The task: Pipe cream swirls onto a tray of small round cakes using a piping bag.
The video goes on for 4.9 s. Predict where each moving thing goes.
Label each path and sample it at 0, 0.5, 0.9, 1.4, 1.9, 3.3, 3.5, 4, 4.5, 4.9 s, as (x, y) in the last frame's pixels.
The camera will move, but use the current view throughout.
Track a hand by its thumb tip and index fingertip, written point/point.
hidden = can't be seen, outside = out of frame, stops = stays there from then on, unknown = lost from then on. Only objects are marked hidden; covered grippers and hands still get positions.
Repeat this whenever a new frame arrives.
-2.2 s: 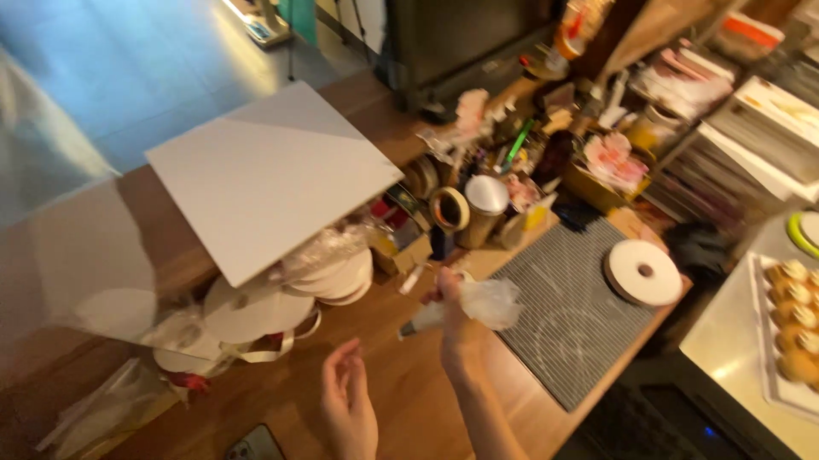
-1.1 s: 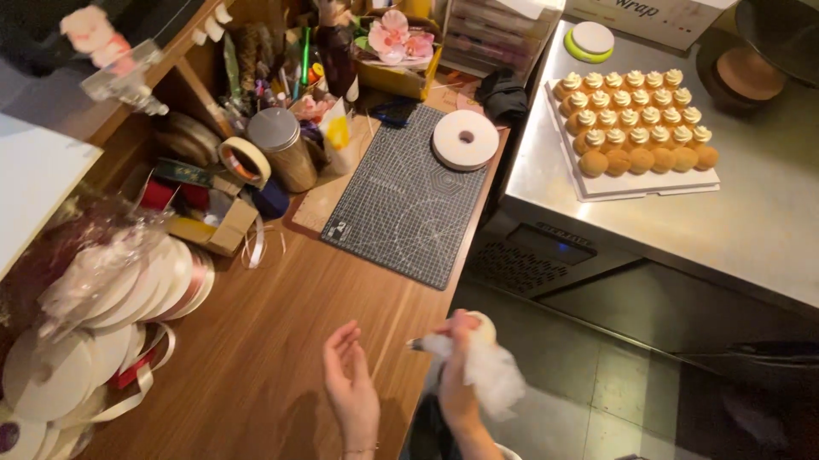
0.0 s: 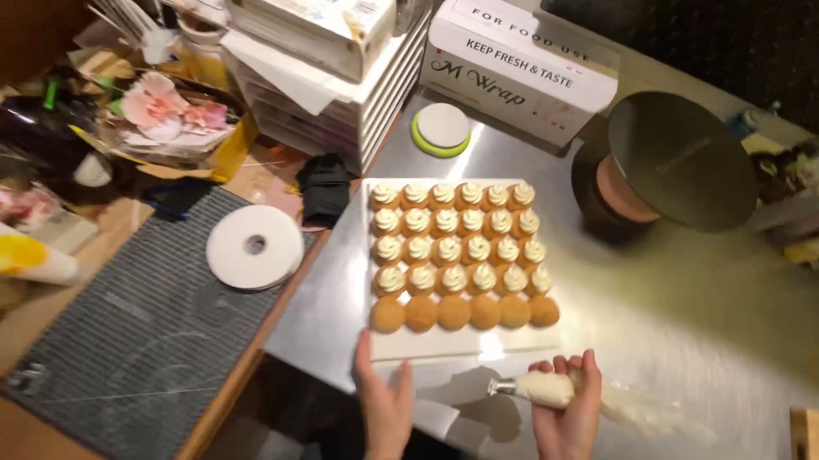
piping bag of cream: (569, 394) (588, 316) (528, 269) (507, 282) (501, 288) (487, 289) (489, 292) (496, 294) (508, 288) (527, 292)
left hand: (403, 366)/(362, 336) (437, 369)/(394, 350) (485, 355)/(494, 338) (486, 332)/(490, 306) (486, 336)/(493, 306) (479, 343)/(490, 312) (479, 345)/(492, 315) (488, 348)/(497, 318) (491, 336)/(504, 310) (496, 326)/(514, 299)
right hand: (589, 354)/(575, 366) (608, 279)/(587, 306) (534, 246)/(515, 279) (513, 283)/(513, 284) (522, 274)/(500, 300) (476, 298)/(484, 297) (481, 292)/(486, 305) (514, 282)/(496, 307) (528, 276)/(511, 304) (574, 283)/(546, 298)

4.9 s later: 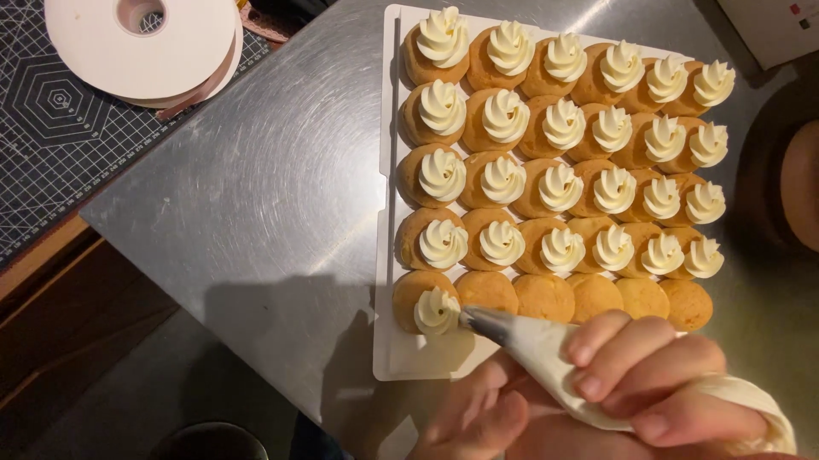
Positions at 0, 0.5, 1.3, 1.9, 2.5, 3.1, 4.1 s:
piping bag of cream: (621, 383) (648, 369) (627, 369) (632, 379) (671, 365) (683, 375) (689, 389)
left hand: (517, 417)/(570, 351) (541, 399)/(583, 352) (515, 399)/(554, 344) (525, 407)/(568, 355) (533, 396)/(562, 331) (576, 417)/(598, 359) (582, 432)/(607, 365)
right hand: outside/(658, 425) (753, 419)/(623, 383) (726, 424)/(599, 395) (737, 431)/(607, 401) (779, 415)/(643, 378) (818, 440)/(674, 398) (795, 458)/(658, 412)

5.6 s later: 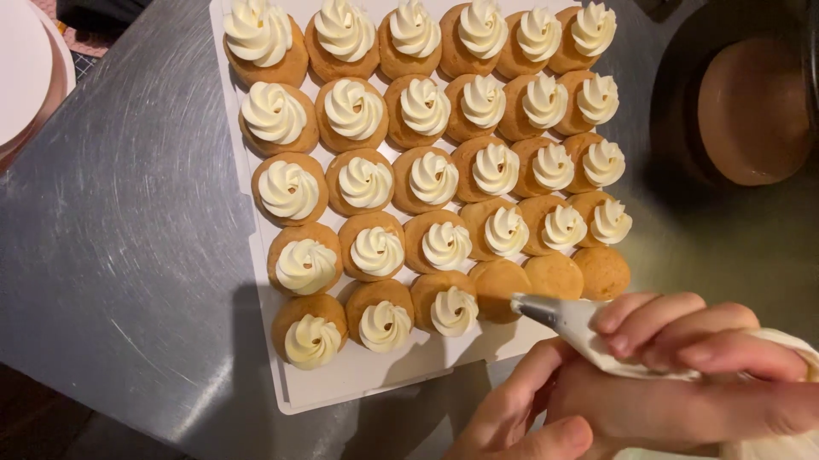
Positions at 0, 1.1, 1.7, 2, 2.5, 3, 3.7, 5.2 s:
piping bag of cream: (672, 355) (662, 360) (666, 362) (672, 354) (712, 383) (674, 346) (672, 337) (724, 347)
left hand: (578, 436)/(609, 344) (552, 412)/(579, 343) (561, 412)/(585, 348) (570, 403)/(595, 336) (614, 439)/(636, 358) (579, 393)/(602, 344) (572, 390)/(599, 336) (633, 403)/(641, 332)
right hand: (804, 445)/(715, 357) (758, 432)/(642, 390) (777, 421)/(639, 393) (685, 393)/(675, 378) outside/(769, 404) (752, 393)/(638, 363) (758, 380)/(646, 365) outside/(793, 320)

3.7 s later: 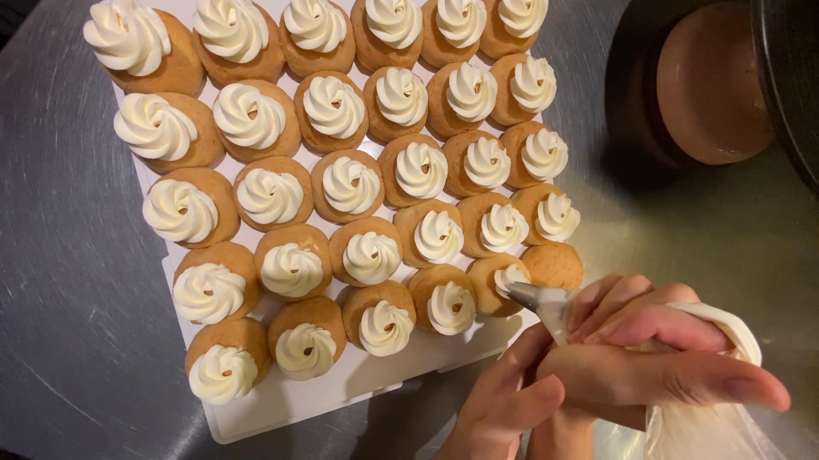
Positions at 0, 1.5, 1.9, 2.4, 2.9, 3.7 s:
piping bag of cream: (655, 345) (715, 348) (690, 352) (693, 347) (687, 344) (678, 348)
left hand: (551, 394)/(583, 328) (609, 426)/(625, 331) (576, 396)/(596, 325) (578, 390)/(608, 325) (572, 392)/(596, 324) (574, 403)/(595, 336)
right hand: (750, 411)/(629, 368) outside/(794, 316) (770, 407)/(689, 319) (767, 408)/(692, 326) (765, 411)/(672, 344) (753, 393)/(659, 349)

